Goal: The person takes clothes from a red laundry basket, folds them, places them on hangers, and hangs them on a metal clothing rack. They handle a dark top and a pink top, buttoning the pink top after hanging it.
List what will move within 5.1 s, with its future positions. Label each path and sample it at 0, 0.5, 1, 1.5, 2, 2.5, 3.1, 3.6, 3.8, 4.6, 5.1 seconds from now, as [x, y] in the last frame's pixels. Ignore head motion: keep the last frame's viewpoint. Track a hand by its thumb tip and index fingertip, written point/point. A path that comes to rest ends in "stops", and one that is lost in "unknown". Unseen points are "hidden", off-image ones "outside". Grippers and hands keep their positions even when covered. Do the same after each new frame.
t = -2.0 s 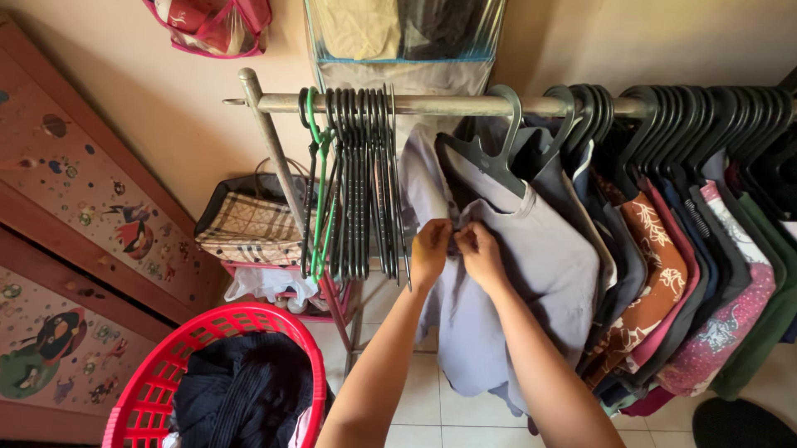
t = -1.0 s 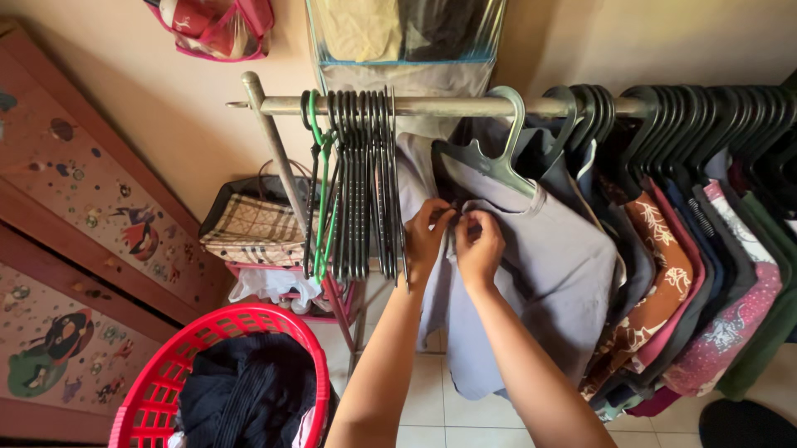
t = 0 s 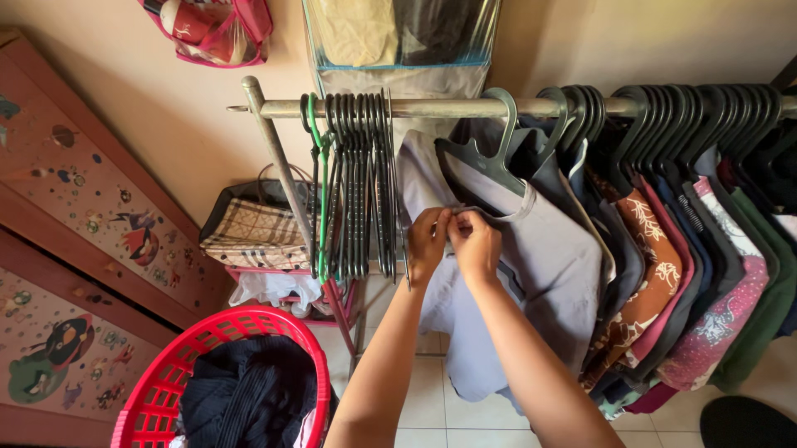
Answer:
pale lavender buttoned top: [513, 274] [512, 276] [513, 276] [512, 276] [481, 245] stops
dark ribbed top: [249, 395] [249, 395] [249, 395] [249, 395] [249, 395] [249, 395] [220, 397] [242, 406] [251, 399] [488, 366] [422, 380]
left hand: [446, 211]/[448, 209] [449, 216]/[448, 214] [449, 214]/[446, 214] [448, 210]/[443, 212] [400, 321]/[399, 320] [280, 419]/[261, 421] [283, 401]/[257, 400] [401, 429]/[380, 388] [388, 426]/[360, 404] [506, 423]/[500, 407] [540, 388]/[558, 372]
right hand: [449, 216]/[455, 220] [450, 223]/[457, 221] [456, 219]/[459, 215] [461, 219]/[462, 216] [530, 244]/[526, 233] [411, 332]/[403, 325] [383, 410]/[375, 385] [369, 350]/[353, 356] [384, 335]/[365, 325] [566, 303]/[545, 260] [518, 297]/[497, 260]

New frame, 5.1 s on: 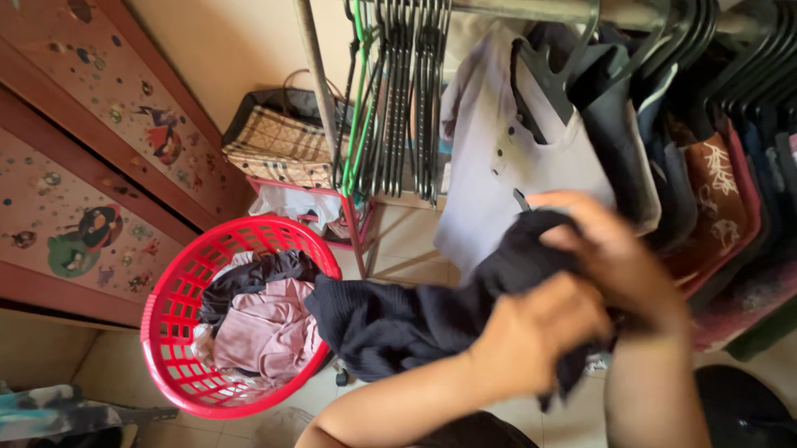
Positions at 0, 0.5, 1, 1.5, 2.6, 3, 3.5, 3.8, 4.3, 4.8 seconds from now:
dark ribbed top: [455, 317] [438, 316] [592, 306] [539, 318] [484, 324] [485, 321] [490, 321] [479, 324] stops
left hand: [575, 344]/[603, 332] [550, 258]/[554, 252] [585, 280]/[600, 281] [511, 271]/[520, 250] [438, 275]/[441, 276] [449, 287]/[445, 271] [462, 317]/[454, 292] [447, 282]/[455, 280] [444, 291]/[442, 279] [459, 309]/[460, 291]
right hand: [564, 247]/[547, 204] [517, 318]/[520, 314] [785, 246]/[796, 220] [597, 282]/[594, 263] [505, 313]/[509, 294] [510, 296]/[504, 280] [510, 288]/[506, 276] [492, 302]/[492, 287] [502, 293]/[498, 278] [496, 290]/[494, 282]

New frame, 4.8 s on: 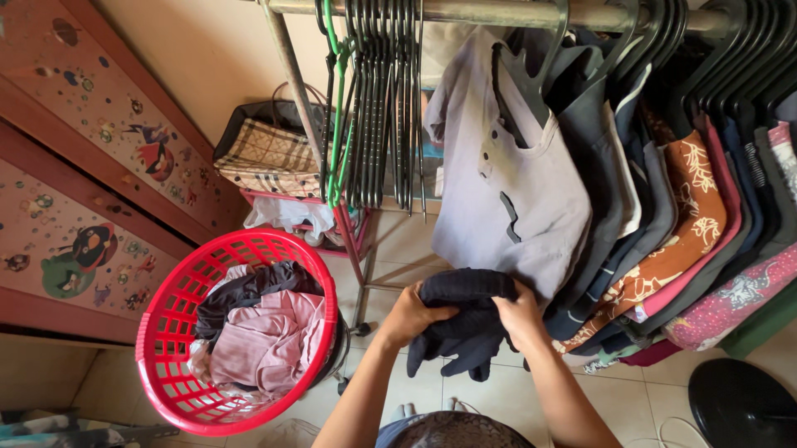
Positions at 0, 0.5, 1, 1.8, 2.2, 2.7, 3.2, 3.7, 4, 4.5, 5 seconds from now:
dark ribbed top: [461, 317] [456, 321] [448, 321] [450, 318] [453, 318] [451, 319] [465, 317] [467, 315] [466, 315] [479, 290] [480, 274]
left hand: [452, 310]/[453, 292] [436, 291]/[446, 291] [433, 283]/[438, 282] [440, 291]/[448, 289] [432, 291]/[427, 280] [436, 289]/[446, 282] [432, 272]/[432, 260] [451, 300]/[446, 298] [442, 278]/[440, 288] [294, 277]/[285, 283] [486, 303]/[467, 284]
right hand: [490, 290]/[488, 282] [481, 297]/[481, 287] [470, 304]/[474, 289] [474, 301]/[471, 285] [477, 296]/[468, 286] [479, 300]/[476, 285] [499, 288]/[476, 286] [498, 295]/[470, 287] [492, 300]/[468, 300] [528, 265]/[533, 280] [480, 247]/[480, 272]

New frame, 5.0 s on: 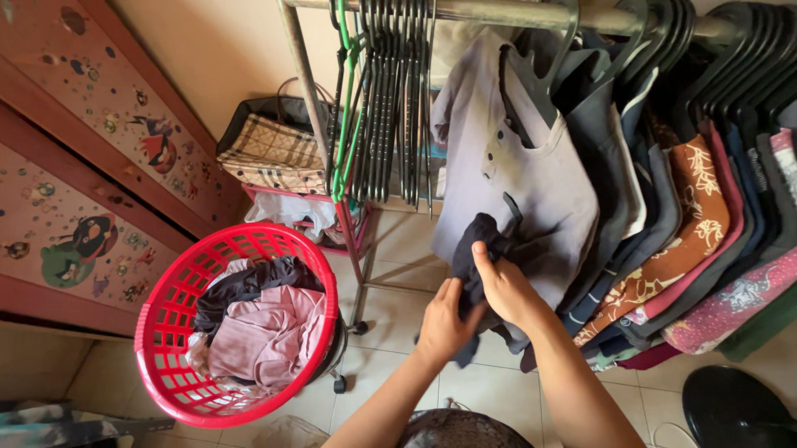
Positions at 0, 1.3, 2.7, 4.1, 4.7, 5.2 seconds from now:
dark ribbed top: [479, 274] [428, 339] [440, 312] stops
left hand: [485, 303]/[466, 283] [418, 268]/[427, 267] [412, 269]/[414, 267] [421, 279]/[437, 280] [413, 287]/[426, 282] [421, 284]/[428, 279]
right hand: [480, 246]/[479, 272] [432, 311]/[442, 309] [472, 293]/[478, 265] [475, 298]/[472, 274] [470, 300]/[469, 281] [464, 285]/[463, 272]

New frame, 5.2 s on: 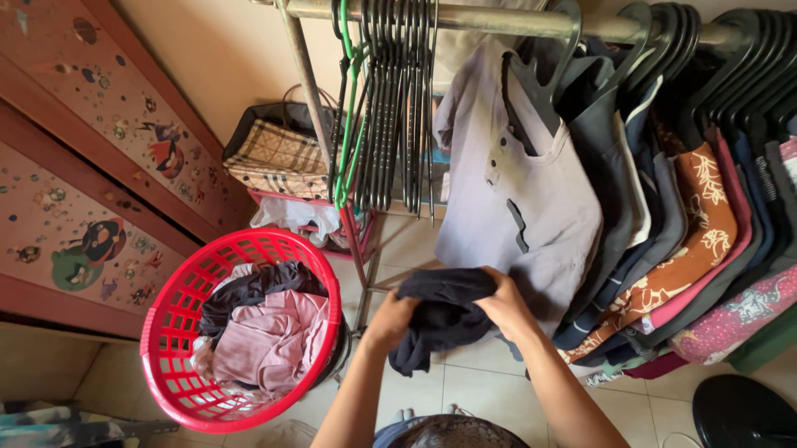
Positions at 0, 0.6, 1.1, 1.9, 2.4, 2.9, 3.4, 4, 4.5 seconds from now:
dark ribbed top: [443, 314] [448, 315] [446, 311] [447, 314] [442, 314] [447, 321] [447, 322] [474, 322] [447, 316]
left hand: [424, 291]/[431, 285] [434, 307]/[431, 300] [439, 310]/[444, 300] [439, 306]/[443, 296] [426, 296]/[437, 294] [436, 303]/[441, 292] [437, 303]/[446, 283] [444, 312]/[465, 303] [440, 313]/[454, 300]
right hand: [467, 292]/[466, 279] [480, 275]/[471, 269] [471, 288]/[468, 273] [469, 289]/[467, 274] [465, 304]/[468, 289] [483, 298]/[461, 298] [477, 316]/[456, 303] [513, 276]/[479, 282] [493, 285]/[488, 279]

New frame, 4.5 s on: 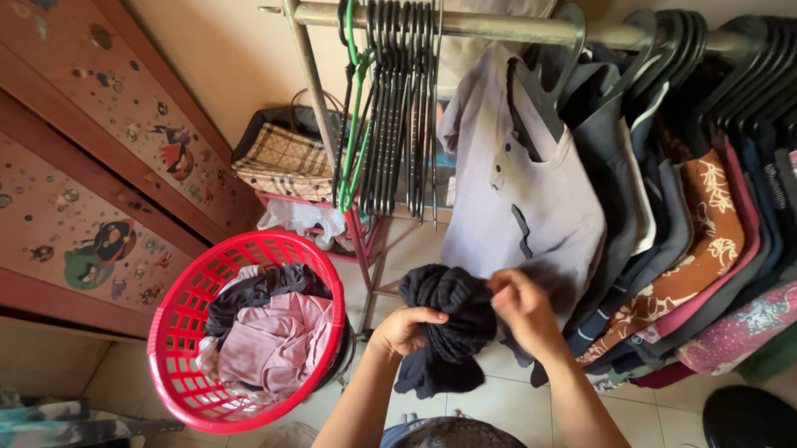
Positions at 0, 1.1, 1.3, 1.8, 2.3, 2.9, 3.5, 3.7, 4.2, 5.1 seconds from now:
dark ribbed top: [448, 321] [404, 294] [405, 294] [451, 342] [415, 339] [395, 336] [395, 303] [401, 293] [415, 301] [404, 322]
black plastic hanger: [437, 118] [437, 118] [437, 118] [437, 118] [431, 127] [477, 108] [577, 319] [528, 330] [486, 311] [505, 333]
left hand: [441, 318]/[456, 305] [396, 303]/[394, 267] [415, 302]/[411, 271] [416, 298]/[416, 277] [434, 299]/[428, 292] [405, 276]/[398, 282] [395, 265]/[391, 256] [400, 266]/[398, 255] [433, 279]/[429, 257] [444, 294]/[437, 274]
right hand: [495, 291]/[490, 285] [435, 326]/[446, 286] [428, 305]/[438, 284] [444, 286]/[444, 282] [434, 162]/[445, 147] [484, 157]/[492, 131] [644, 371]/[643, 346] [614, 385]/[607, 361] [537, 362]/[528, 340] [428, 322]/[454, 289]

